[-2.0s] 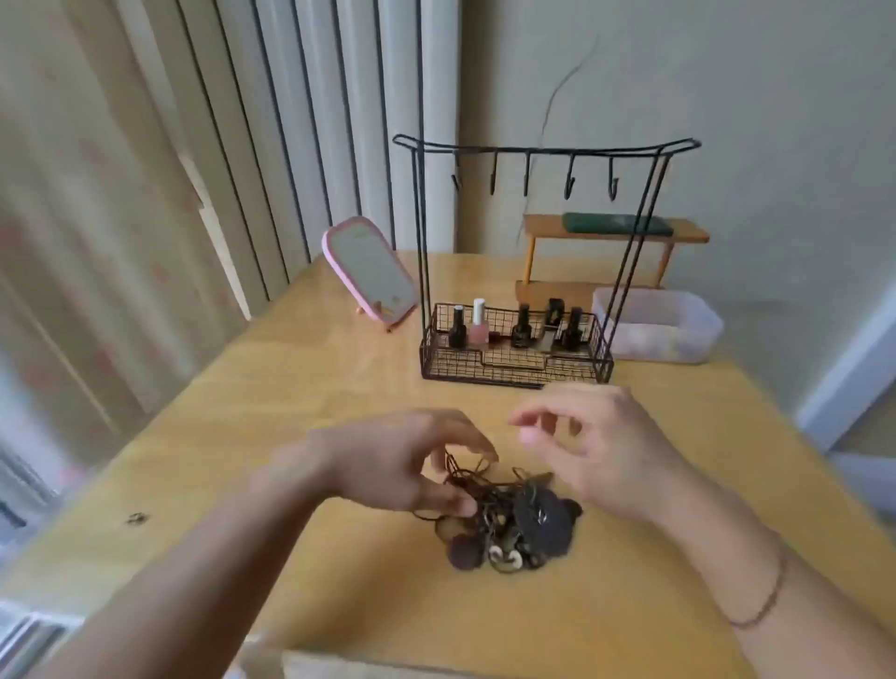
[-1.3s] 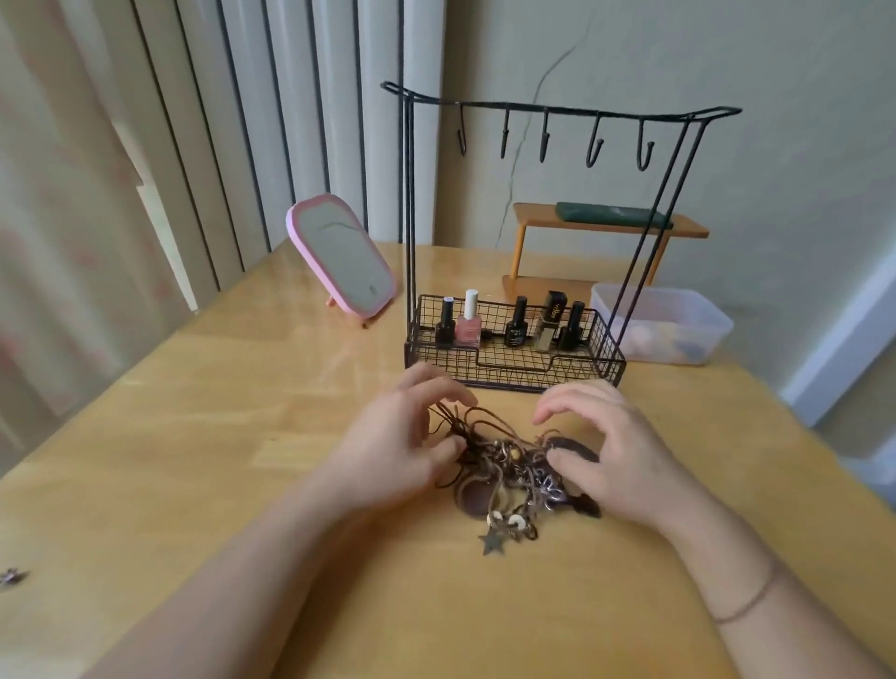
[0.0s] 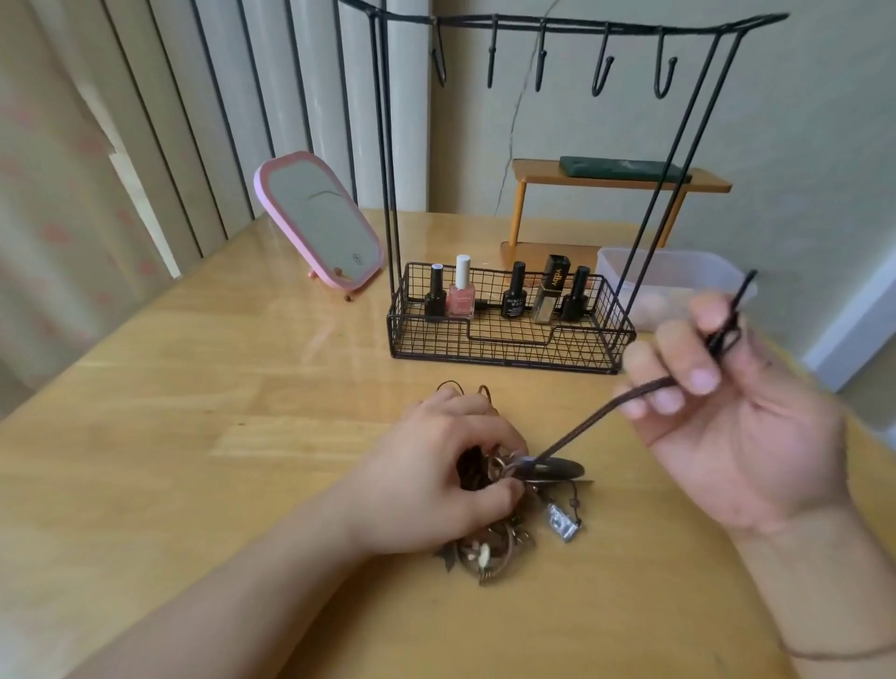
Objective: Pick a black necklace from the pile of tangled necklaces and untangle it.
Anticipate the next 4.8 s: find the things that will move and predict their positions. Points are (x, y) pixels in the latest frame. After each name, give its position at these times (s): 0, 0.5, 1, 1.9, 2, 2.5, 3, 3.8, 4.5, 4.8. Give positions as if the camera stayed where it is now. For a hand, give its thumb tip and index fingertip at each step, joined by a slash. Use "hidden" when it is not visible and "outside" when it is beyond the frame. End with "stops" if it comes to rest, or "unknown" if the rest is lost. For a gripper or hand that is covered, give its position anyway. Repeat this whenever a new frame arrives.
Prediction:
bundle of tangled necklaces: (497, 497) (457, 438) (464, 427) (422, 398) (419, 399) (421, 408) (394, 396) (411, 450) (376, 410) (390, 401)
black cord necklace with guitar pendant: (644, 392) (677, 400) (583, 446) (535, 457) (527, 446) (592, 430) (584, 422) (530, 468) (564, 482) (553, 488)
left hand: (525, 481)/(527, 462) (426, 374)/(445, 376) (429, 362)/(450, 338) (378, 331)/(393, 312) (372, 333)/(390, 319) (373, 344)/(390, 322) (370, 349)/(380, 337) (420, 471)/(448, 421) (400, 344)/(375, 359) (392, 350)/(380, 328)
right hand: (680, 316)/(673, 320) (786, 305)/(785, 309) (546, 424)/(588, 456) (516, 464)/(507, 470) (527, 435)/(528, 436) (719, 323)/(723, 324) (702, 331)/(721, 333) (488, 516)/(510, 485) (614, 531)/(573, 517) (575, 493)/(562, 488)

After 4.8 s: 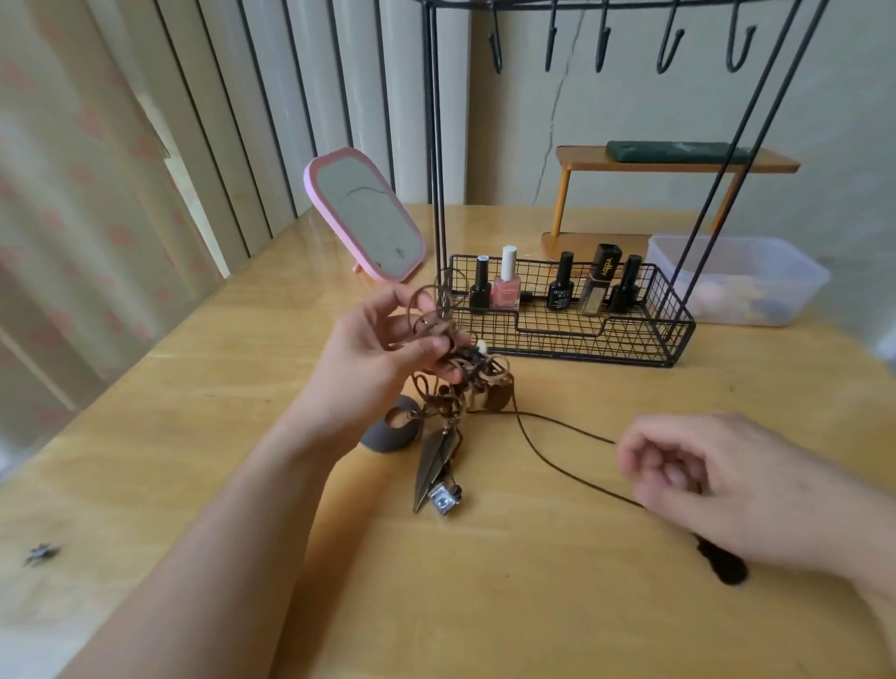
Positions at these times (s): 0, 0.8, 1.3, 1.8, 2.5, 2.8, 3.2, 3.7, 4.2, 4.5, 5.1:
bundle of tangled necklaces: (445, 392) (494, 423) (487, 423) (489, 431) (491, 373) (490, 373) (511, 386) (518, 439) (477, 419) (468, 398) (489, 376)
black cord necklace with guitar pendant: (613, 483) (580, 476) (608, 492) (588, 485) (584, 474) (569, 478) (570, 485) (602, 500) (571, 464) (545, 453) (531, 538)
left hand: (445, 342)/(434, 319) (497, 400)/(512, 364) (512, 406)/(515, 372) (515, 418)/(524, 380) (479, 346)/(475, 330) (474, 339)/(456, 311) (504, 355)/(494, 328) (507, 369)/(516, 327) (508, 356)/(505, 372) (469, 328)/(477, 330) (476, 322)/(483, 309)
right hand: (636, 489)/(625, 483) (548, 433)/(550, 419) (579, 407)/(566, 401) (558, 419)/(549, 421) (575, 438)/(590, 459) (544, 436)/(532, 445) (528, 444)/(525, 402) (567, 411)/(550, 355) (558, 419)/(541, 409) (533, 463)/(544, 471) (570, 524)/(505, 554)

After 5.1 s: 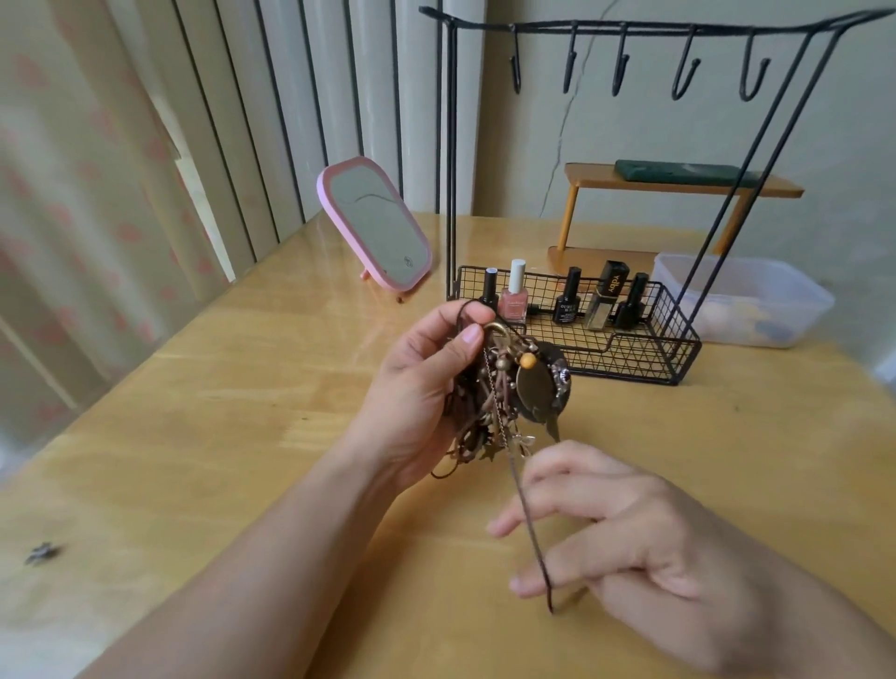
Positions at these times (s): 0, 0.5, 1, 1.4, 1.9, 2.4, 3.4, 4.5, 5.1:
bundle of tangled necklaces: (501, 389) (536, 452) (524, 435) (518, 443) (511, 466) (508, 448) (437, 401) (471, 434) (479, 422)
black cord necklace with guitar pendant: (539, 553) (632, 556) (622, 555) (648, 561) (652, 561) (649, 561) (635, 521) (657, 524) (550, 504)
left hand: (490, 335)/(498, 323) (555, 407)/(575, 375) (529, 372)/(543, 336) (528, 384)/(555, 343) (536, 427)/(565, 393) (518, 378)/(538, 350) (417, 331)/(443, 308) (466, 455)/(482, 436) (488, 415)/(515, 399)
right hand: (578, 541)/(513, 569) (566, 455)/(563, 393) (527, 465)/(525, 407) (602, 407)/(597, 362) (656, 390)/(639, 337) (591, 401)/(591, 380) (685, 447)/(660, 446) (686, 367)/(689, 382) (522, 482)/(518, 431)

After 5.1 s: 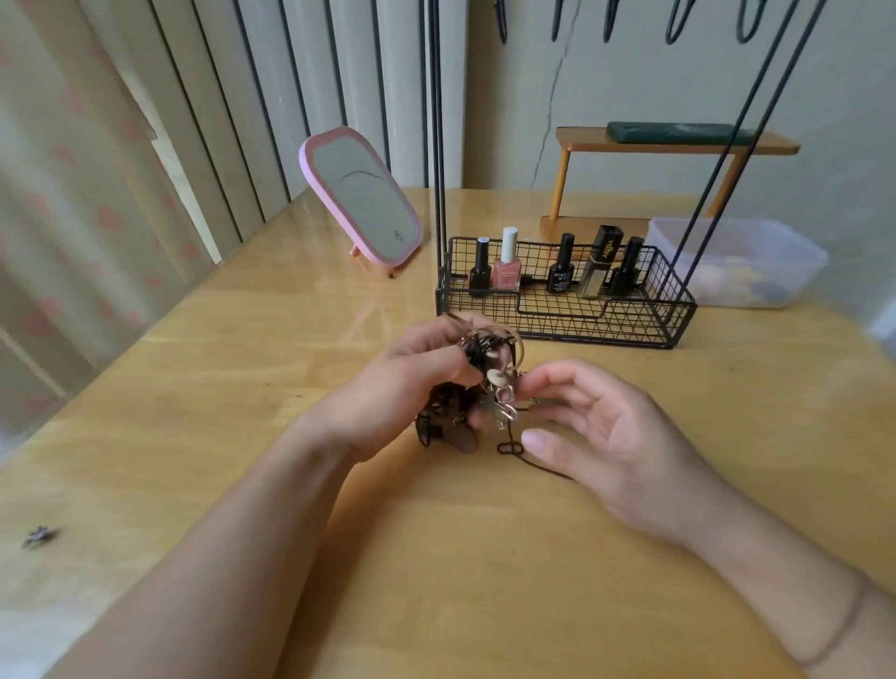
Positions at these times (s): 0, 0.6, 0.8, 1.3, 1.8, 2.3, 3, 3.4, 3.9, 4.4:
bundle of tangled necklaces: (473, 389) (485, 406) (490, 415) (495, 426) (499, 426) (492, 436) (502, 427) (515, 429) (512, 434) (509, 406)
black cord necklace with guitar pendant: (546, 466) (644, 496) (646, 496) (636, 507) (639, 501) (614, 501) (624, 502) (634, 499) (635, 496) (644, 495)
left hand: (482, 382)/(509, 365) (503, 374)/(527, 395) (513, 371)/(525, 383) (508, 381)/(543, 407) (537, 409)/(543, 416) (523, 410)/(529, 437) (543, 413)/(544, 424) (539, 399)/(545, 387) (528, 396)/(539, 402) (479, 369)/(490, 367)
right hand: (518, 446)/(512, 397) (579, 399)/(558, 397) (565, 401)/(561, 402) (556, 392)/(557, 428) (567, 403)/(565, 409) (544, 429)/(542, 420) (554, 416)/(559, 425) (580, 393)/(577, 401) (590, 395)/(598, 410) (592, 396)/(574, 396)

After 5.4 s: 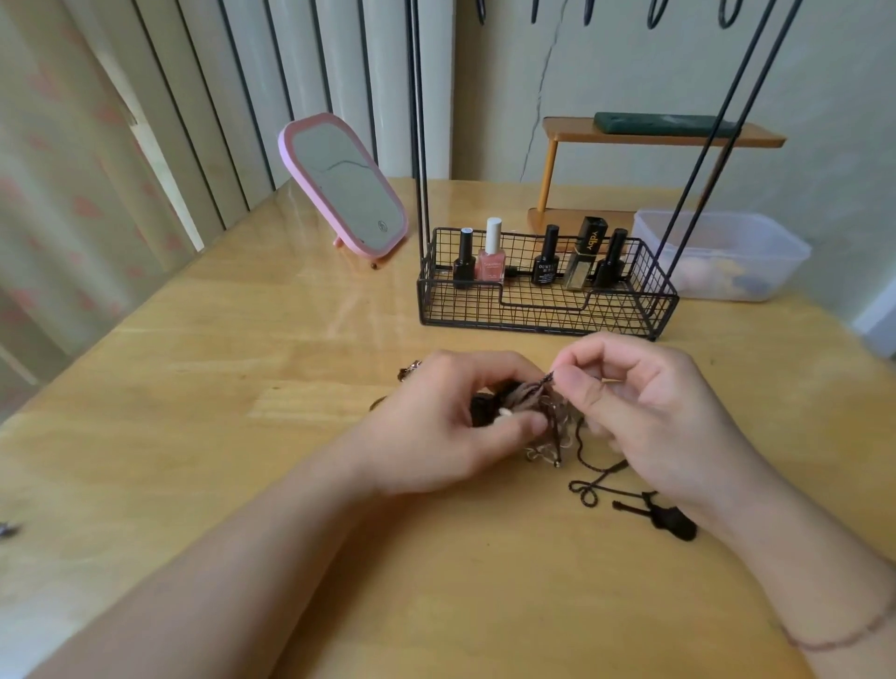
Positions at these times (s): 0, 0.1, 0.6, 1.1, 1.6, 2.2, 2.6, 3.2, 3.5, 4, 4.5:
bundle of tangled necklaces: (521, 416) (504, 408) (447, 380) (422, 381) (455, 375) (480, 399) (475, 392) (467, 397) (465, 389) (498, 405) (505, 413)
black cord necklace with guitar pendant: (616, 487) (616, 487) (630, 493) (623, 432) (606, 407) (565, 415) (575, 397) (637, 430) (550, 500) (565, 502) (563, 502)
left hand: (543, 412)/(544, 403) (516, 388)/(523, 403) (433, 341)/(458, 359) (433, 339)/(439, 356) (487, 402)/(460, 378) (488, 433)/(498, 408) (509, 420)/(483, 393) (477, 349)/(503, 336) (480, 341)/(479, 330) (514, 366)/(499, 359) (501, 381)/(497, 378)
right hand: (553, 375)/(547, 387) (552, 372)/(551, 390) (560, 394)/(574, 433) (731, 318)/(697, 340) (634, 346)/(620, 258) (534, 425)/(513, 335) (582, 351)/(570, 291) (780, 307)/(737, 349) (582, 521)/(584, 560) (542, 377)/(547, 384) (538, 384)/(527, 398)

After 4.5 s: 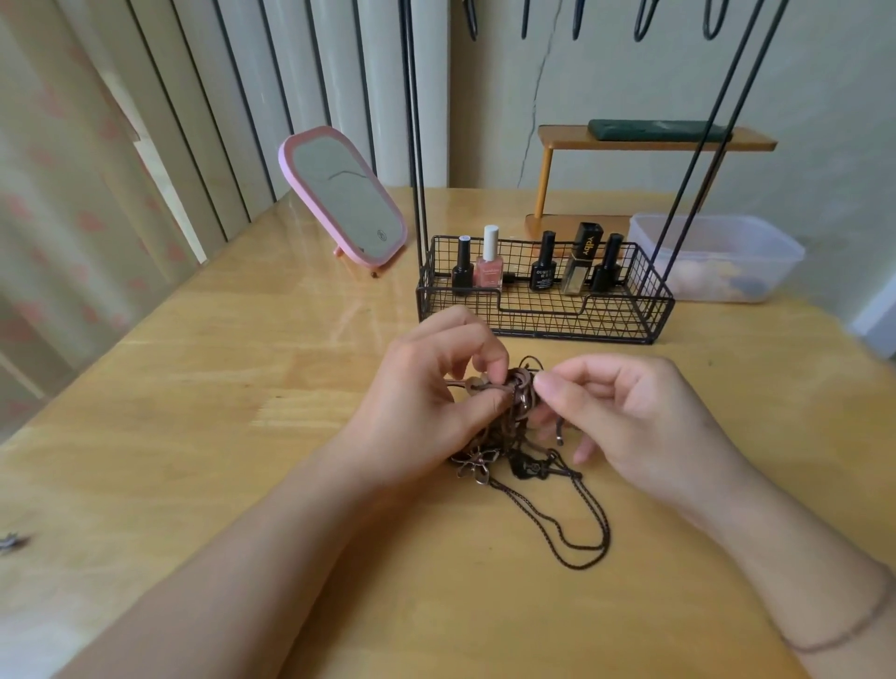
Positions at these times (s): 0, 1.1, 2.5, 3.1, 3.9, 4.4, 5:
bundle of tangled necklaces: (504, 417) (472, 370) (500, 420) (516, 432) (383, 375) (373, 428) (383, 408)
black cord necklace with guitar pendant: (563, 504) (546, 499) (555, 481) (554, 483) (533, 473) (561, 548) (558, 595)
left hand: (500, 386)/(495, 383) (342, 301)/(350, 305) (515, 367)/(518, 381) (530, 387)/(532, 394) (306, 277)/(319, 277) (407, 360)/(409, 374) (409, 326)/(397, 312)
right hand: (535, 388)/(525, 402) (605, 328)/(613, 385) (609, 344)/(598, 392) (554, 390)/(548, 381) (530, 484)/(557, 480) (517, 475)/(513, 472) (435, 504)/(456, 472)

